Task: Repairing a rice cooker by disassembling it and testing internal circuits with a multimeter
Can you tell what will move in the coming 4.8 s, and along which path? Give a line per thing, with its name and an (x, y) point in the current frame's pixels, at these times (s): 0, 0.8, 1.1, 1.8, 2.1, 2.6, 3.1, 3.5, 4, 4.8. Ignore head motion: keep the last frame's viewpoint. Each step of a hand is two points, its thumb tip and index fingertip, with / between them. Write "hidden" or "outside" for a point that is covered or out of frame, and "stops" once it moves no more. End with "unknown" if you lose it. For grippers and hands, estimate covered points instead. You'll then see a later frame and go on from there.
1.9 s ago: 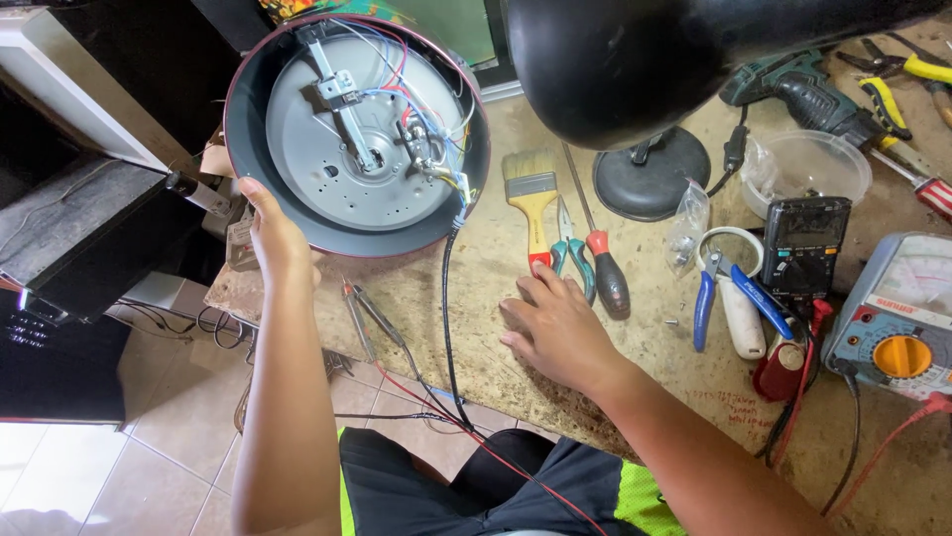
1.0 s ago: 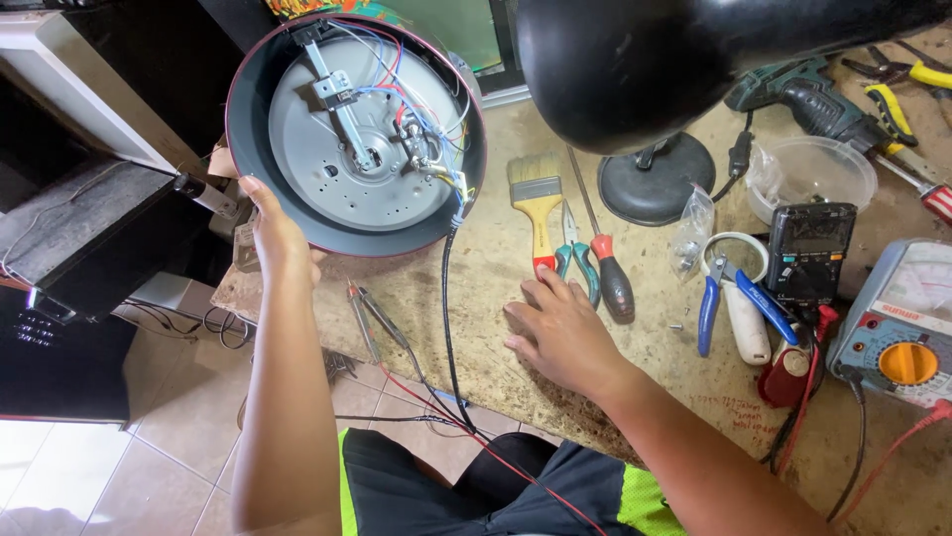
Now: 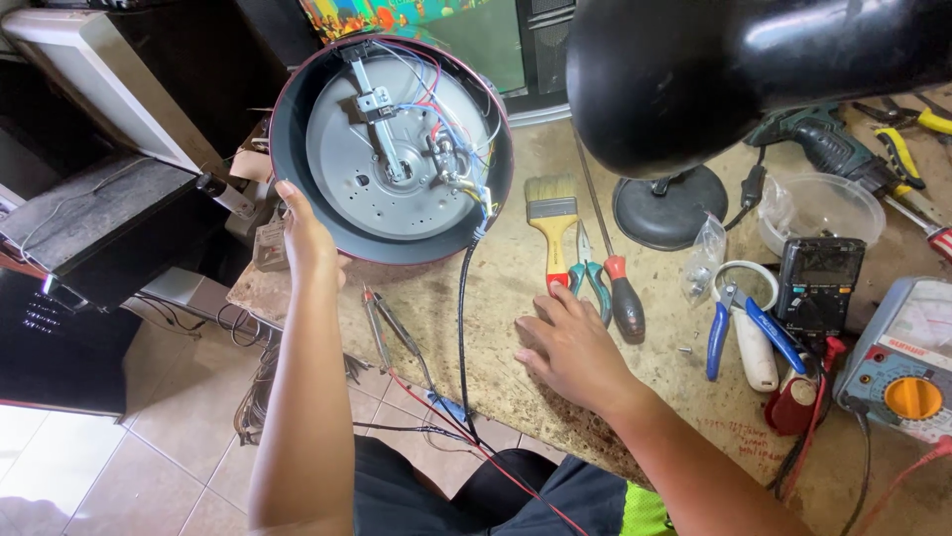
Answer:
magenta rice cooker: (390, 147) (391, 150) (391, 149) (391, 149) (393, 147) (408, 145) (416, 150) (422, 153) (421, 160) (411, 161)
left hand: (275, 185)/(302, 206) (276, 187)/(304, 203) (277, 185)/(306, 203) (277, 187)/(305, 205) (277, 186)/(301, 201) (291, 184)/(317, 199) (303, 209)/(324, 218) (318, 228)/(332, 232) (332, 250)/(339, 251) (315, 238)/(328, 244)

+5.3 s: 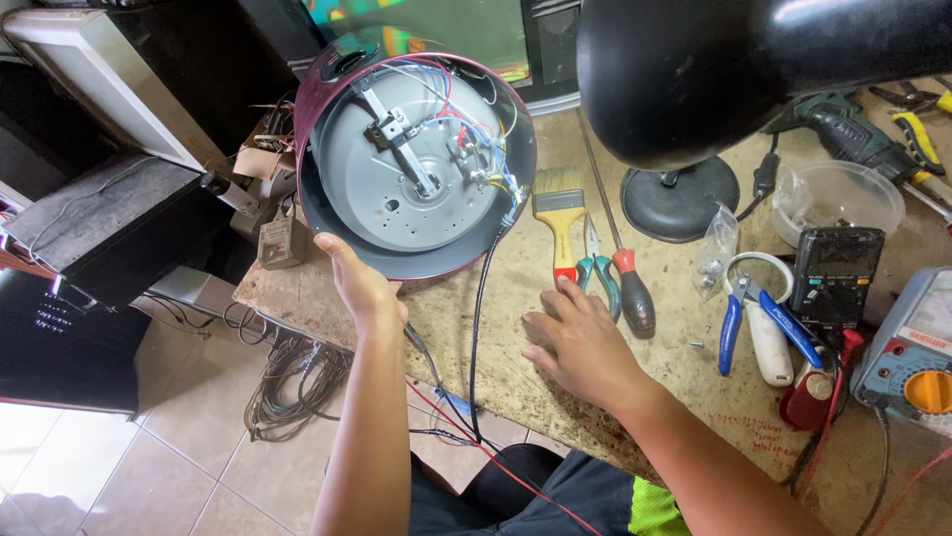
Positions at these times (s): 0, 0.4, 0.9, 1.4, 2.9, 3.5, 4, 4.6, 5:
magenta rice cooker: (415, 155) (416, 155) (411, 156) (410, 157) (436, 159) stops
grey power plug on black cord: hidden hidden hidden hidden (257, 376) (307, 351) (305, 354) (300, 356) (288, 373)
pair of multimeter test probes: (414, 337) (414, 337) (414, 337) (414, 337) hidden (320, 337) (309, 345) (304, 371) (293, 384)
left hand: (318, 233)/(333, 239) (318, 229)/(333, 237) (311, 234)/(330, 243) (315, 236)/(332, 244) (326, 300)/(339, 275) (329, 345)/(326, 345) (324, 349)/(319, 344) (321, 360)/(315, 358) (300, 382)/(297, 371)
right hand: (527, 354)/(530, 321) (527, 353)/(529, 321) (527, 353)/(530, 322) (526, 352)/(530, 321) (474, 361)/(469, 333) (363, 349)/(381, 317) (364, 349)/(384, 335) (380, 376)/(390, 372) (363, 384)/(371, 379)

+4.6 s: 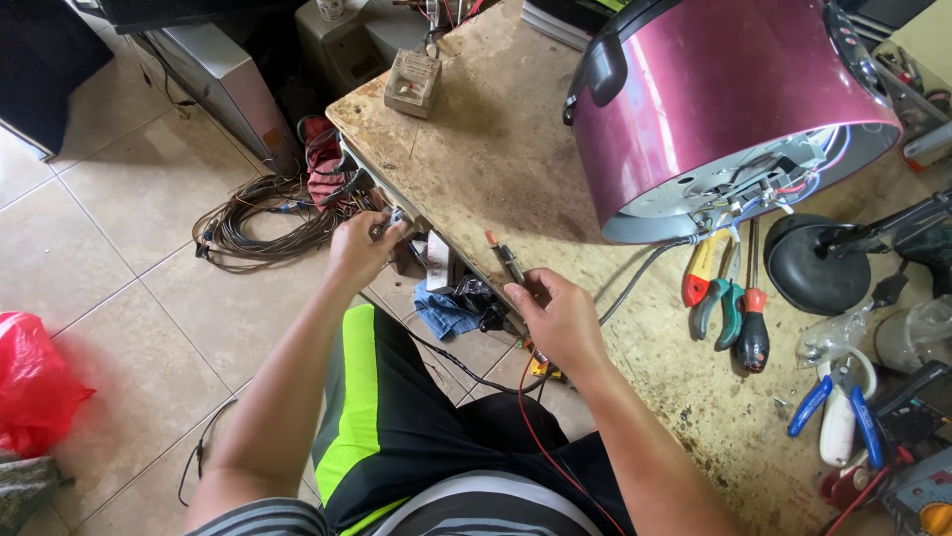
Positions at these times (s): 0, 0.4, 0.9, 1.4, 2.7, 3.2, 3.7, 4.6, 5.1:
magenta rice cooker: (726, 107) (726, 107) (726, 107) (726, 107) (726, 107) (726, 107) (726, 107) (669, 181) (681, 186)
grey power plug on black cord: (391, 220) (408, 239) (449, 269) (488, 284) (486, 296) (492, 290) (459, 221) (516, 164) (491, 153)
pair of multimeter test probes: (509, 264) (488, 273) (488, 288) (530, 311) (544, 344) (531, 314) (721, 364) stops
left hand: (401, 233)/(388, 226) (403, 253)/(396, 237) (442, 250)/(455, 245) (476, 265)/(482, 265) (461, 280)/(470, 277) (470, 277)/(476, 271) (493, 219)/(482, 205) (537, 132)/(522, 159) (518, 113)/(511, 133)
right hand: (512, 294)/(517, 293) (492, 293)/(495, 291) (496, 308)/(500, 304) (535, 325)/(535, 322) (561, 334)/(544, 337) (552, 323)/(553, 331) (717, 369)/(765, 340) (718, 126)/(804, 66) (721, 137)/(797, 70)

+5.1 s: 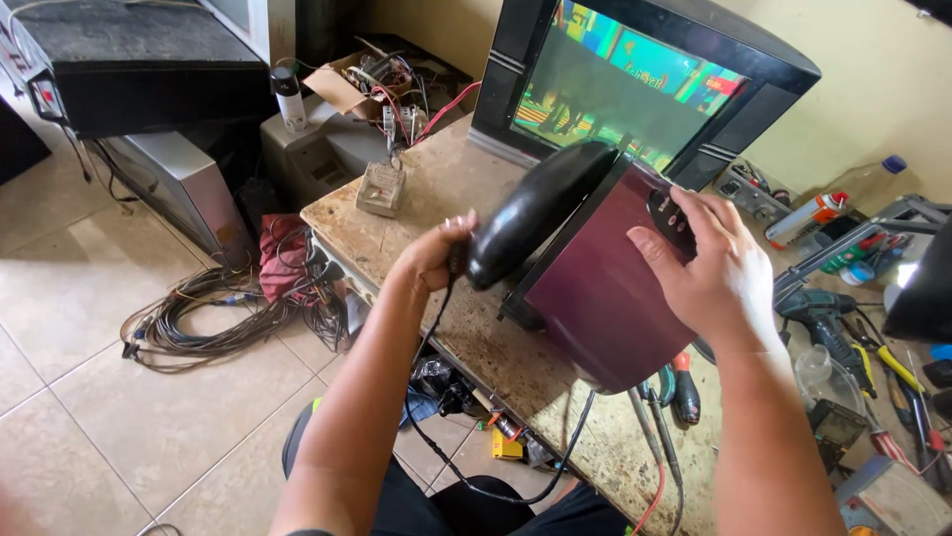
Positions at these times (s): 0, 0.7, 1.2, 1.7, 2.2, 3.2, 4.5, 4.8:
magenta rice cooker: (610, 268) (645, 246) (645, 246) (657, 247) stops
grey power plug on black cord: (460, 246) (525, 266) (536, 212) (660, 193) (653, 199) (645, 207) (637, 215) (639, 217)
left hand: (477, 213)/(471, 228) (513, 252)/(528, 247) (517, 176)/(537, 189) (618, 224)/(585, 197) (614, 260)/(602, 260) (593, 270)/(598, 268) (584, 263)/(582, 266) (579, 263)/(579, 266)
right hand: (634, 235)/(674, 191) (568, 317)/(583, 263) (586, 236)/(590, 197) (643, 221)/(624, 205) (639, 221)/(622, 216) (630, 232)/(626, 240) (632, 242)/(616, 249) (631, 244)/(618, 254)

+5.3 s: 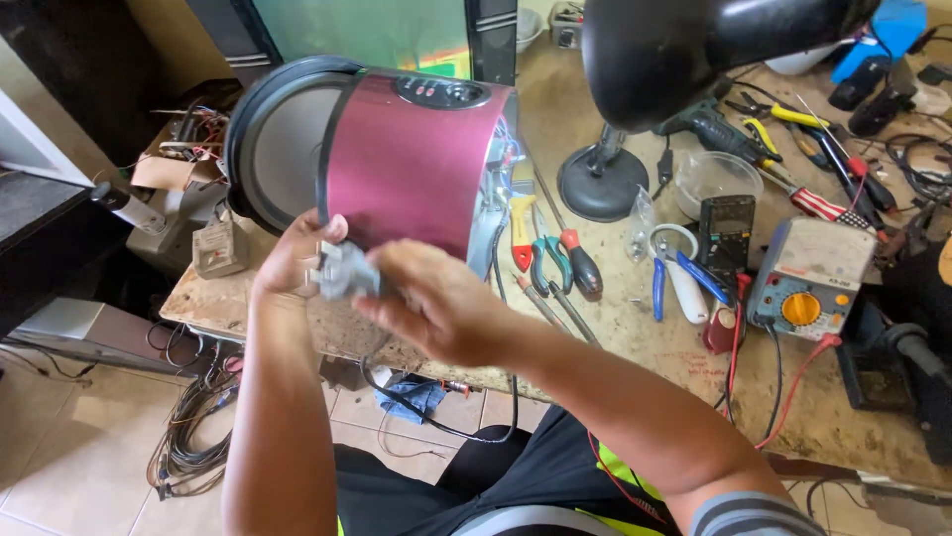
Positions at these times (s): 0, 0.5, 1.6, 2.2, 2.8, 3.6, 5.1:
magenta rice cooker: (405, 167) (412, 167) (413, 163) (422, 159) (434, 149) (418, 172) (385, 184)
grey power plug on black cord: (342, 272) (464, 359) (498, 296) (516, 277) (577, 145) hidden (509, 91)
left hand: (343, 239)/(340, 231) (323, 203)/(334, 217) (316, 151)/(321, 145) (311, 124)/(283, 96) (328, 104)/(273, 88) (283, 135)/(301, 154) (286, 151)/(283, 87)
right hand: (367, 302)/(367, 293) (463, 380)/(482, 382) (489, 318)/(494, 333) (512, 294)/(497, 305) (561, 134)/(550, 140) (517, 108)/(543, 109) (487, 96)/(485, 118)

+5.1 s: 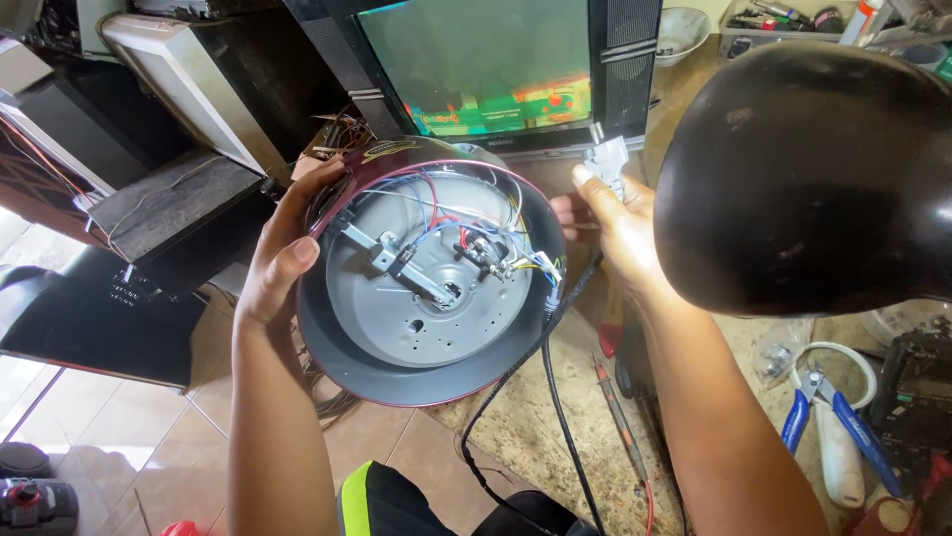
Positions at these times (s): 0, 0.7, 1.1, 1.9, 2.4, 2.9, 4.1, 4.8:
magenta rice cooker: (431, 271) (431, 273) (427, 274) (425, 275) (417, 277) (404, 276) (418, 276) (423, 279)
grey power plug on black cord: (607, 161) (607, 162) (606, 162) (603, 164) (602, 163) (600, 162) (598, 166) (591, 216)
left hand: (317, 251)/(342, 165) (316, 251)/(341, 167) (309, 247)/(337, 164) (306, 260)/(335, 175) (286, 261)/(325, 173) (275, 263)/(318, 181) (288, 261)/(320, 180) (299, 267)/(326, 184)
right hand: (577, 167)/(572, 190) (579, 170)/(572, 190) (580, 172)/(572, 194) (577, 173)/(569, 196) (575, 172)/(565, 199) (572, 170)/(559, 202) (569, 174)/(557, 207) (569, 241)/(595, 280)

